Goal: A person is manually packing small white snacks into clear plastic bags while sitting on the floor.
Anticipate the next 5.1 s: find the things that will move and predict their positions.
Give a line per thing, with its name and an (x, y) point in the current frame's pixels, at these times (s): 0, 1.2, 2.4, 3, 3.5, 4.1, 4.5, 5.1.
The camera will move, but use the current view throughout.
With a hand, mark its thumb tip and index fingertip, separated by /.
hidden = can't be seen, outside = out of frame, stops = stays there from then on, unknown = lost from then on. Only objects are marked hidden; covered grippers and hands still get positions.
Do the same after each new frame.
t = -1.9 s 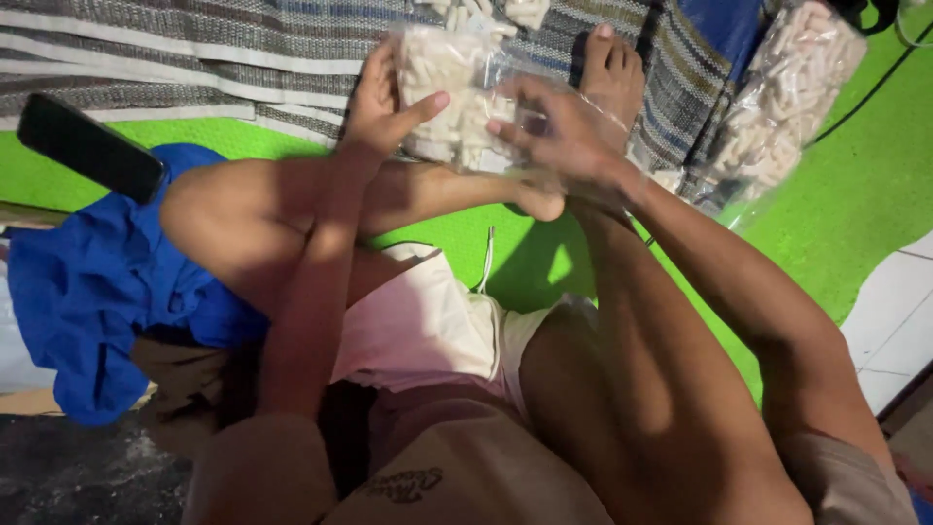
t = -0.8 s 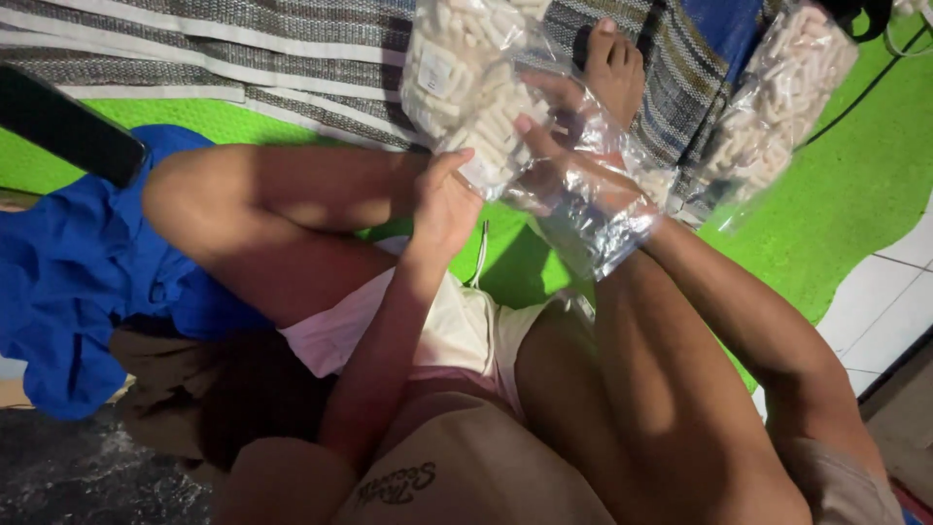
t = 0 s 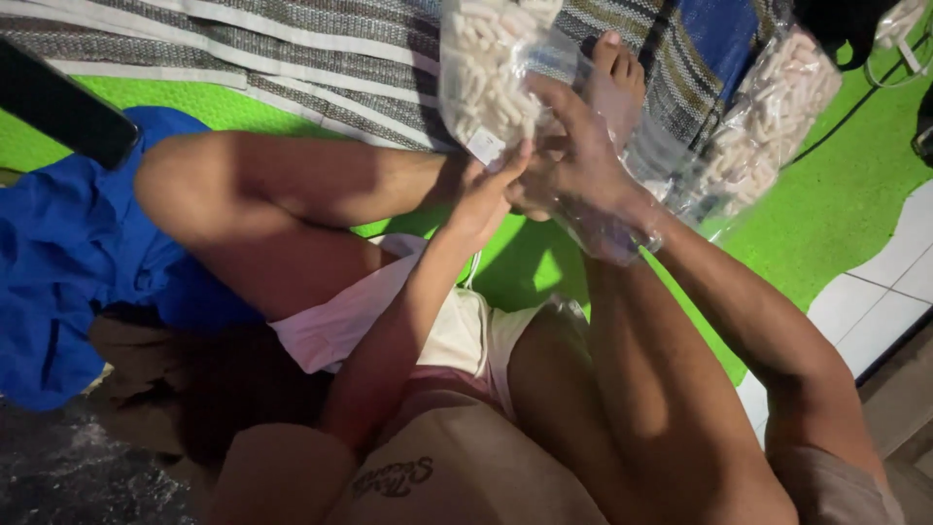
large clear plastic bag of snack packets: (510, 99) (495, 116) (470, 101) (458, 90) (354, 72) (309, 62) (321, 64) (328, 55)
left hand: (521, 158)/(526, 131) (486, 134)/(499, 111) (454, 113)/(469, 90) (454, 116)/(456, 89) (345, 89)/(348, 63) (311, 51)/(295, 30) (315, 51)/(297, 40) (320, 47)/(299, 38)
right hand: (500, 167)/(522, 89) (502, 144)/(517, 96) (484, 142)/(492, 103) (485, 150)/(480, 106) (499, 207)/(472, 150) (349, 52)/outside (398, 21)/outside (530, 53)/(523, 24)

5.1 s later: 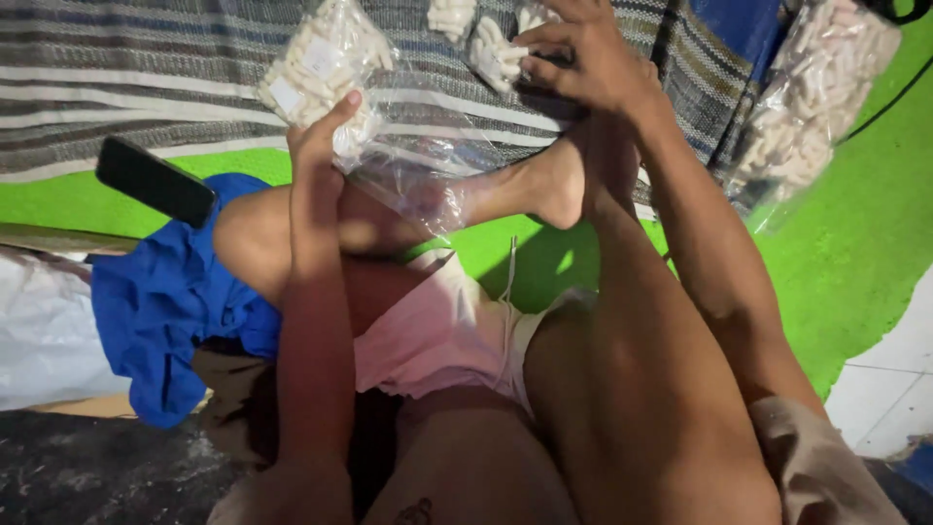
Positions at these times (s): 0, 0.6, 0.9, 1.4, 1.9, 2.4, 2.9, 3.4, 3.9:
large clear plastic bag of snack packets: (357, 105) (352, 99) (350, 91) (352, 91) (350, 91) (352, 99) (347, 97) (351, 95) (344, 90)
small packet of white snacks: (452, 15) (445, 13) outside outside (528, 11) (566, 191) (477, 168) (419, 142) (404, 117)
small packet of white snacks: hidden outside outside outside outside (534, 191) (444, 154) (392, 86) (377, 82)
left hand: (348, 100)/(333, 96) (348, 96)/(341, 86) (343, 94)/(335, 83) (344, 92)/(333, 81) (342, 92)/(332, 78) (326, 69)/(341, 79) (321, 69)/(337, 76) (327, 69)/(344, 73) (331, 63)/(344, 67)
right hand: (534, 65)/(523, 41) (461, 43)/outside outside outside (528, 46)/outside (573, 218)/(552, 175) (481, 192)/(462, 140) (400, 153)/(403, 79) (394, 128)/(388, 74)

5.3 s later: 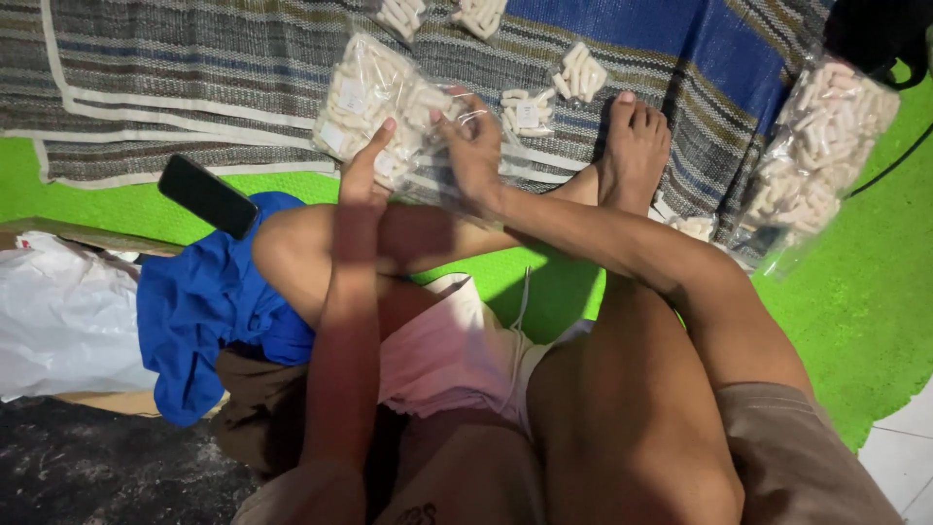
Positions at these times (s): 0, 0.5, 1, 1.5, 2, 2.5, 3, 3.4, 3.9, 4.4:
large clear plastic bag of snack packets: (391, 120) (414, 119) (476, 170) (474, 187) (464, 148) (474, 157) (469, 145) (466, 146) (470, 163) (472, 161)
left hand: (388, 128)/(391, 120) (426, 155)/(420, 134) (507, 203)/(573, 207) (456, 202)/(434, 163) (453, 177)/(433, 154) (466, 159)/(444, 143) (432, 123)/(448, 134) (407, 134)/(453, 139) (399, 140)/(438, 152) (433, 202)/(406, 114)
right hand: (437, 121)/(456, 89) (437, 95)/(461, 93) (464, 179)/(458, 153) (500, 187)/(484, 178) (524, 205)/(513, 78) (503, 170)/(499, 124) (523, 144)/(529, 86) (520, 155)/(516, 104) (508, 159)/(508, 148) (510, 157)/(507, 143)

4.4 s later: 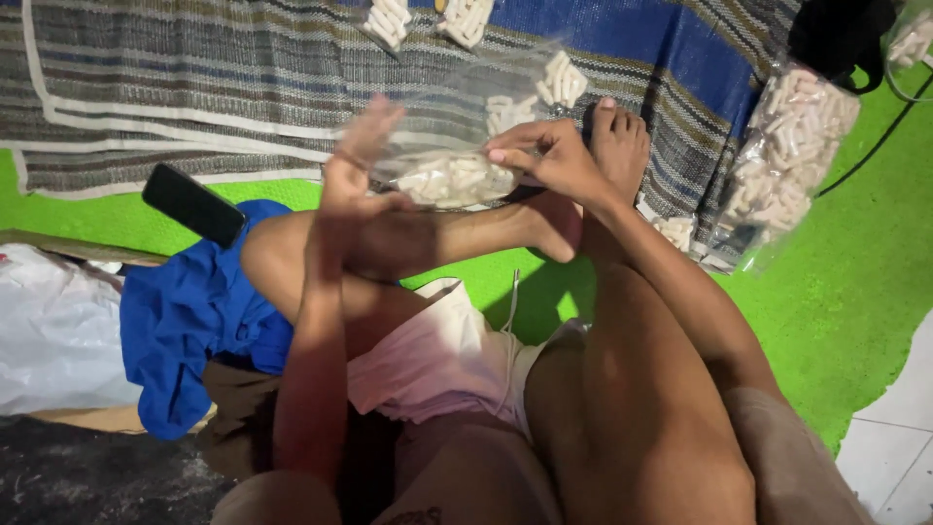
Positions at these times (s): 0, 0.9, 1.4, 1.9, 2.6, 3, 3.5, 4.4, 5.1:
large clear plastic bag of snack packets: (455, 160) (447, 152) (392, 97) (417, 52) (451, 113) (454, 132) (458, 144) (458, 146) (453, 130)
small packet of white snacks: (510, 114) (510, 114) (510, 114) (510, 114) (510, 114) (510, 114) (510, 114) (510, 114) (532, 98)
left hand: (417, 201)/(389, 114) (363, 129)/(370, 124) outside (488, 60)/(448, 67) (447, 165)/(446, 162) (423, 171)/(416, 171) (387, 146)/(376, 144) (472, 203)/(447, 195) (480, 193)/(445, 145)
right hand: (492, 157)/(489, 143) (522, 117)/(520, 115) (553, 113)/(522, 89) (507, 137)/(504, 126) (533, 205)/(471, 175) (535, 180)/(522, 157) (552, 221)/(516, 191) (523, 127)/(526, 84) (541, 95)/(579, 63)

